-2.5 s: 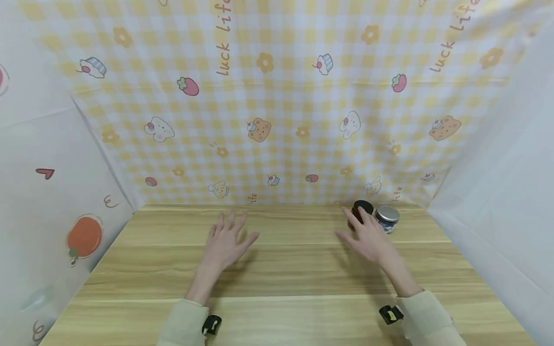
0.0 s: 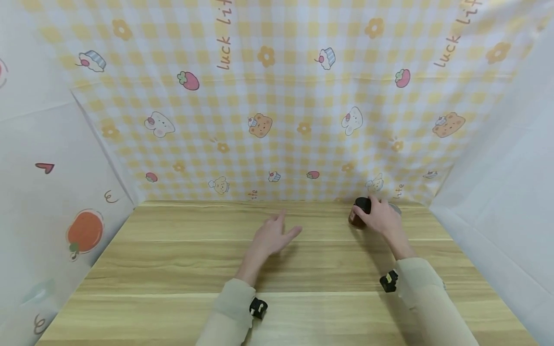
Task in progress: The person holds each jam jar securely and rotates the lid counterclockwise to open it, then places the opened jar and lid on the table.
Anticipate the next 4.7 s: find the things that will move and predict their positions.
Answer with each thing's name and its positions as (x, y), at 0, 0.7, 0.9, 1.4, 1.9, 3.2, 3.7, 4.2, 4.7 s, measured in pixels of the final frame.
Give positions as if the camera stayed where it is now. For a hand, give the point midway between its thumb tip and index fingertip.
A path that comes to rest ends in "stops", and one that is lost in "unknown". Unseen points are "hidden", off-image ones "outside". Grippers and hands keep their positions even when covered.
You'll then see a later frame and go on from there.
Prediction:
glass jar of red jam: (358, 215) (356, 216) (355, 218) (350, 221) (348, 225) (344, 226) (344, 225) (342, 224) (335, 223)
black jar lid with white inside: (364, 204) (361, 205) (358, 207) (354, 210) (351, 212) (350, 215) (350, 214) (348, 212) (340, 211)
left hand: (290, 218) (301, 221) (305, 222) (315, 223) (328, 225) (350, 228) (348, 225) (347, 224) (342, 225)
right hand: (361, 200) (359, 205) (357, 206) (352, 211) (349, 216) (346, 219) (347, 217) (343, 214) (336, 214)

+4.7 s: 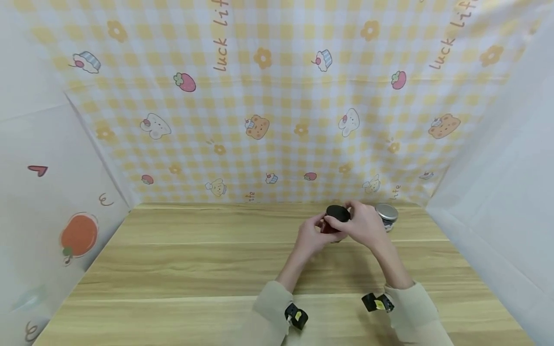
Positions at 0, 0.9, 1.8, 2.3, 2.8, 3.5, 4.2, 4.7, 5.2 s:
glass jar of red jam: (332, 225) (320, 226) (303, 231) (285, 234) (277, 236) (277, 237) (277, 243) (279, 251) (279, 262)
black jar lid with white inside: (338, 212) (326, 211) (307, 215) (289, 218) (282, 221) (280, 222) (279, 227) (281, 232) (281, 240)
left hand: (340, 227) (328, 227) (310, 231) (291, 235) (283, 237) (283, 240) (282, 249) (283, 255) (281, 267)
right hand: (334, 215) (319, 215) (300, 220) (280, 223) (273, 224) (273, 226) (272, 231) (274, 236) (274, 244)

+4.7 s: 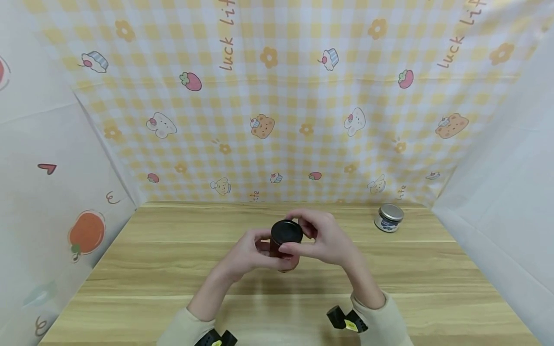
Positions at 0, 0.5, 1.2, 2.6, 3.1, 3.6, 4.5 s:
glass jar of red jam: (284, 251) (285, 261) (283, 279) (284, 257) (283, 240) (282, 238) (284, 242)
black jar lid with white inside: (287, 232) (286, 239) (285, 254) (286, 235) (288, 221) (291, 221) (293, 227)
left hand: (288, 255) (286, 267) (281, 282) (287, 261) (288, 243) (290, 237) (292, 245)
right hand: (279, 235) (279, 244) (278, 259) (285, 235) (285, 222) (283, 222) (284, 231)

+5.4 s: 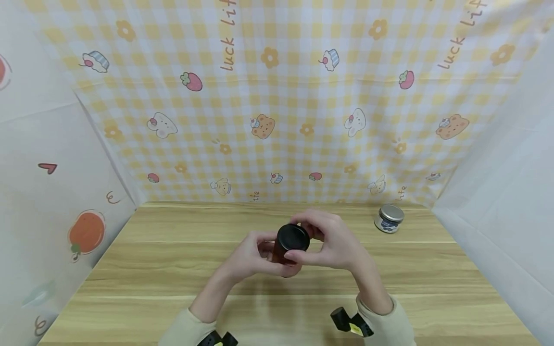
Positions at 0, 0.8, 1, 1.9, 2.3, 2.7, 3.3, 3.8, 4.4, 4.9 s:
glass jar of red jam: (287, 253) (286, 259) (285, 256) (278, 242) (271, 239) (264, 234) (252, 234) (242, 234) (230, 231) (222, 231)
black jar lid with white inside: (293, 237) (293, 237) (296, 233) (299, 218) (298, 216) (290, 219) (280, 222) (273, 222) (259, 227) (253, 233)
left hand: (290, 260) (287, 267) (286, 263) (282, 246) (274, 242) (267, 238) (253, 238) (244, 238) (233, 233) (225, 234)
right hand: (285, 242) (286, 241) (289, 235) (293, 220) (292, 218) (286, 222) (274, 225) (266, 226) (253, 230) (247, 236)

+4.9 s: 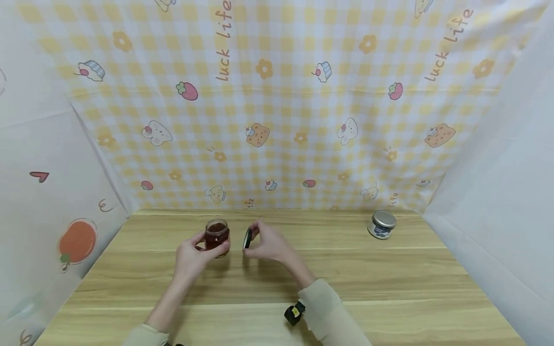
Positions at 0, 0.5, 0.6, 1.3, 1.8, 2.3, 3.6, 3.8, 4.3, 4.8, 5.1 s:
glass jar of red jam: (217, 238) (209, 238) (209, 238) (205, 238) (201, 237) (196, 235) (188, 227) (187, 227) stops
black jar lid with white inside: (248, 239) (245, 242) (243, 243) (243, 246) (235, 250) (227, 246) (216, 234) (216, 233) (215, 231) (214, 228) (213, 227)
left hand: (220, 241) (210, 240) (209, 240) (204, 243) (200, 241) (195, 239) (186, 230) stops
right hand: (242, 242) (239, 245) (239, 247) (239, 250) (232, 254) (223, 252) (215, 239) (215, 239) (216, 236) stops

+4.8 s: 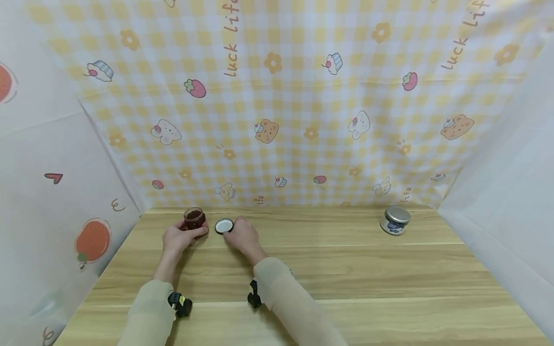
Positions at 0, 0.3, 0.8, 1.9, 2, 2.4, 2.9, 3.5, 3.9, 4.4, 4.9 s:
left hand: (194, 226) (195, 226) (194, 229) (189, 225) (189, 225) (189, 225) (198, 226) (219, 221) (232, 218) (249, 216) (260, 216)
right hand: (226, 234) (226, 232) (225, 229) (229, 226) (231, 225) (236, 223) (245, 215) (262, 213) (275, 211) (287, 212) (300, 210)

